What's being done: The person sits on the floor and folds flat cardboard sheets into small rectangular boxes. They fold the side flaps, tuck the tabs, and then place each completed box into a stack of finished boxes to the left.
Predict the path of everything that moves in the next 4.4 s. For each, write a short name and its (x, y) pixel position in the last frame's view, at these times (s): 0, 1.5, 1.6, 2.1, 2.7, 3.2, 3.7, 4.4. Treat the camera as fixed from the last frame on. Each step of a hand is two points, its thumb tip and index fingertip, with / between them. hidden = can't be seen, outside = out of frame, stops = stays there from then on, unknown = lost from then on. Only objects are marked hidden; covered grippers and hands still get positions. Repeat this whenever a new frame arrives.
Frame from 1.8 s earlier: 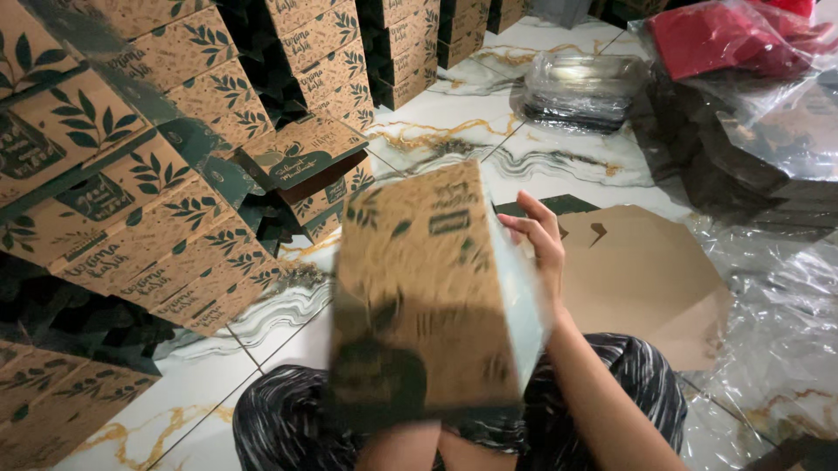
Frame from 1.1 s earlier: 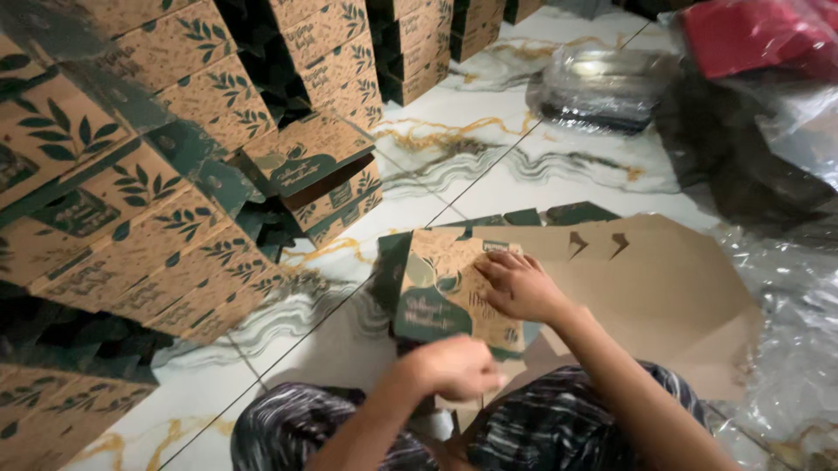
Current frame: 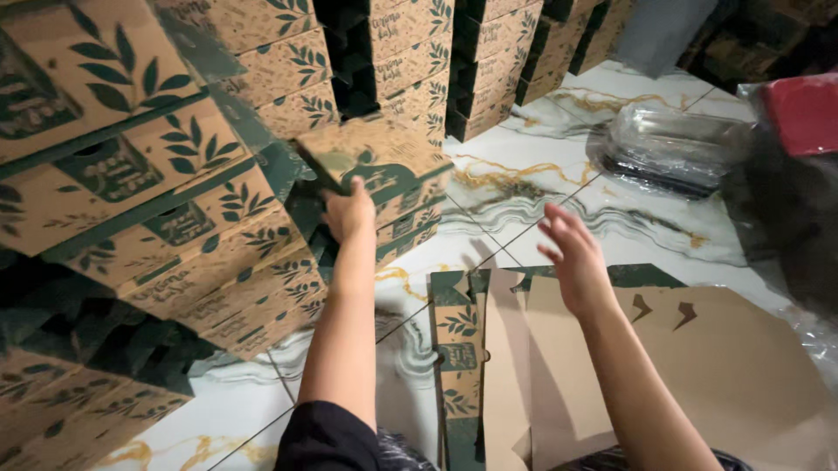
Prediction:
kraft and green printed box: (373, 167) (408, 210) stops
kraft and green foldable cardboard box: (655, 379) (717, 406) (674, 394) (692, 337) (634, 355) (600, 353) (539, 352) (525, 374)
left hand: (359, 174)/(320, 185) (571, 338)/(596, 329) (591, 339)/(619, 328) (642, 327)/(647, 319) (634, 336)/(645, 312) (605, 325)/(633, 317) (604, 352)/(619, 340) (580, 354)/(564, 321)
right hand: (560, 223)/(551, 205) (676, 420)/(672, 378) (796, 389)/(825, 322) outside (751, 377)/(736, 332) (707, 373)/(707, 342) outside/(623, 450) (631, 433)/(629, 387)

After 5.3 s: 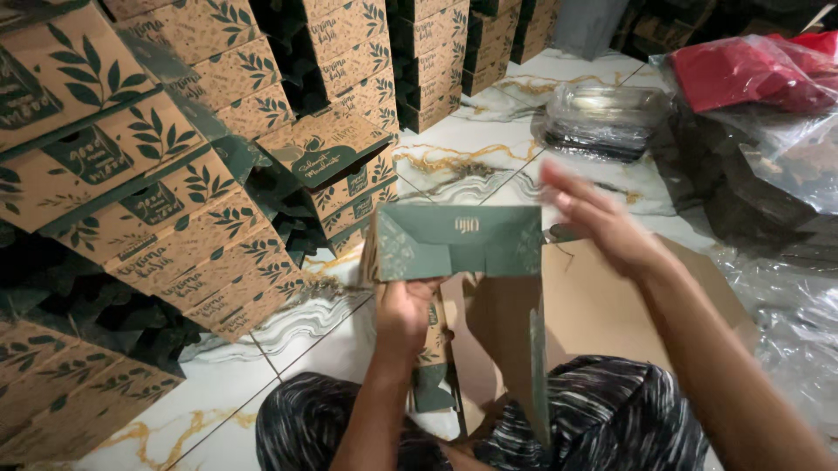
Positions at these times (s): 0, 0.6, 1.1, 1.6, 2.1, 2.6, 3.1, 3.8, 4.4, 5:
kraft and green foldable cardboard box: (458, 275) (441, 292) (443, 302) (450, 294) (436, 192) (432, 267) (434, 299) (439, 296) stops
left hand: (399, 267)/(422, 250) (456, 258)/(467, 253) (465, 270)/(480, 269) (474, 266)/(485, 263) (520, 239)/(522, 230) (467, 326)/(466, 310) (472, 247)/(473, 247) (497, 269)/(503, 265) (493, 273)/(503, 271) (513, 260)/(512, 255)
right hand: (556, 201)/(541, 172) (524, 247)/(504, 235) (519, 252)/(507, 247) (549, 229)/(522, 231) (693, 168)/(658, 147) (514, 265)/(540, 208) (553, 290)/(552, 259) (537, 292)/(527, 267) (510, 291)/(512, 272) (458, 247)/(458, 235)

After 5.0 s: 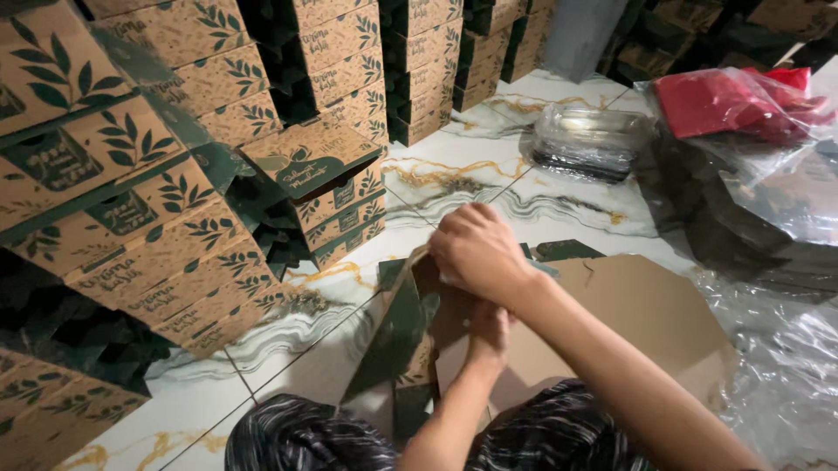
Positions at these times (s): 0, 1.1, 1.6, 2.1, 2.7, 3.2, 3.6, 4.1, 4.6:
kraft and green foldable cardboard box: (426, 314) (422, 316) (460, 331) (452, 312) (310, 124) stops
flat die-cut cardboard sheet: (615, 327) (615, 327) (615, 327) (615, 327) (615, 327) (615, 327) (556, 315) (536, 300) (491, 286)
flat green printed cardboard sheet: (416, 366) (416, 366) (416, 366) (416, 366) (416, 366) (416, 366) (408, 317) (397, 295) (348, 286)
left hand: (501, 280)/(499, 274) (493, 281)/(484, 274) (469, 264)/(456, 256) (424, 316)/(408, 302) (298, 135)/(258, 152) (373, 266)/(347, 264) (414, 328)/(393, 341) (409, 306)/(402, 322) (360, 301)/(334, 321)
right hand: (446, 267)/(445, 254) (478, 312)/(481, 273) (536, 303)/(523, 296) (495, 318)/(490, 317) (327, 120)/(339, 94) (406, 194)/(412, 169) (511, 297)/(507, 248) (483, 273)/(505, 236) (446, 263)/(455, 225)

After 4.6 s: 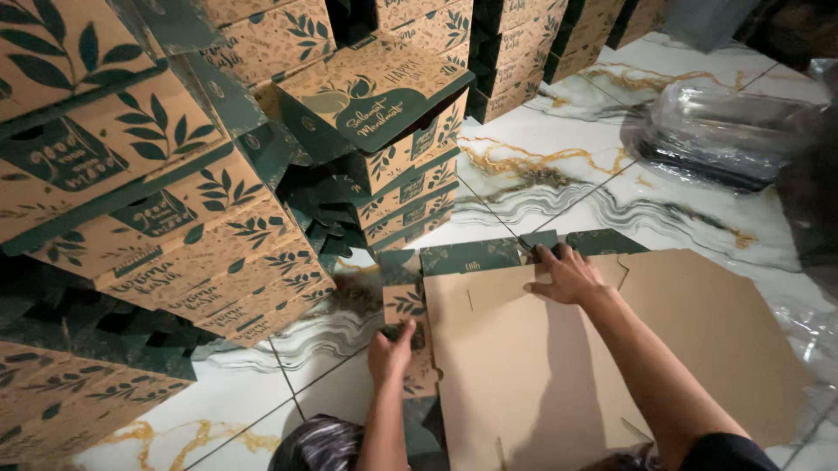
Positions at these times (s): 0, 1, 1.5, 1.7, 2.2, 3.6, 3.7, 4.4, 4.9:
flat die-cut cardboard sheet: (602, 360) (608, 378) (588, 406) (593, 409) (582, 397) (583, 384) (582, 375) (615, 370) (656, 371)
left hand: (414, 318)/(382, 333) (444, 311)/(437, 311) (442, 311)/(416, 296) (441, 323)/(413, 300) (444, 316)/(424, 296) (454, 345)/(452, 343) (452, 342)/(448, 335) (457, 342)/(451, 341) (532, 332)/(474, 312)
right hand: (523, 287)/(538, 239) (528, 272)/(540, 253) (530, 293)/(530, 264) (503, 306)/(506, 264) (509, 290)/(511, 273) (532, 289)/(535, 267) (533, 280)/(530, 245) (506, 341)/(514, 307) (507, 350)/(521, 302)

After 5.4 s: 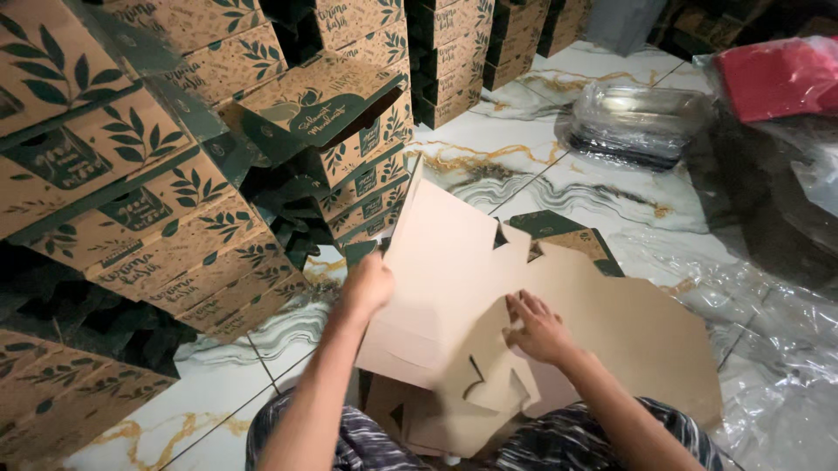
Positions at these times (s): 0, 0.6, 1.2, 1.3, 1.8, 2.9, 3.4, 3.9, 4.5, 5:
flat die-cut cardboard sheet: (517, 314) (572, 326) (505, 308) (497, 311) (505, 320) (505, 322) (508, 324) (514, 320) (506, 313) (515, 306)
left hand: (386, 269)/(385, 264) (599, 326)/(592, 323) (404, 256)/(416, 248) (377, 270)/(384, 264) (378, 303)/(380, 297) (378, 334)/(373, 337) (412, 327)/(395, 285) (511, 338)/(514, 304) (519, 352)/(503, 308) (526, 365)/(527, 351)
right hand: (502, 332)/(505, 291) (501, 340)/(501, 304) (532, 303)/(532, 285) (586, 291)/(606, 283) (610, 289)/(616, 290) (605, 300)/(616, 276) (620, 297)/(634, 298) (578, 261)/(568, 254) (601, 231)/(596, 223) (633, 272)/(649, 266)

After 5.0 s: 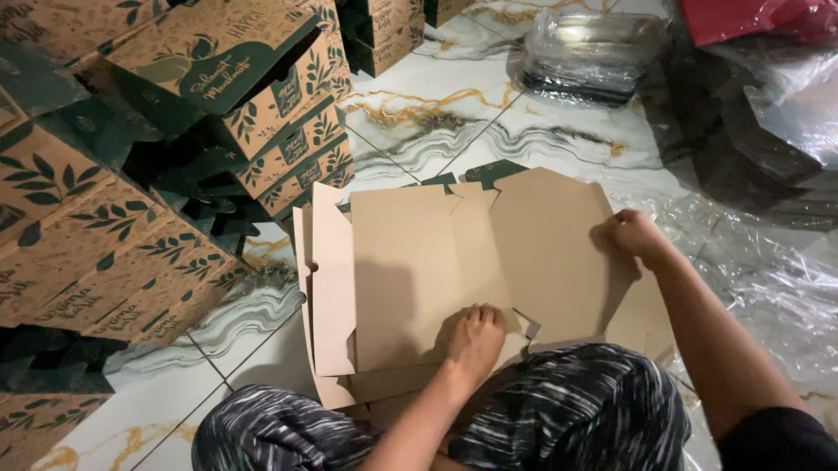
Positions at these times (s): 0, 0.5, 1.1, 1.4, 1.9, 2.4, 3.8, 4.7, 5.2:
flat die-cut cardboard sheet: (478, 268) (472, 261) (452, 260) (467, 262) (479, 275) (473, 284) (485, 295) (470, 293) (468, 290)
left hand: (494, 327)/(494, 313) (495, 284)/(488, 281) (467, 344)/(460, 275) (445, 314)/(436, 310) (446, 312)/(426, 279) (445, 348)/(434, 332) (447, 334)/(436, 318) (450, 341)/(437, 327) (453, 344)/(443, 332)
right hand: (594, 220)/(610, 212) (571, 330)/(540, 276) (596, 256)/(576, 249) (588, 283)/(573, 282) (550, 298)/(549, 280) (521, 211)/(504, 192) (535, 305)/(530, 260) (505, 297)/(486, 259) (404, 237)/(393, 204)

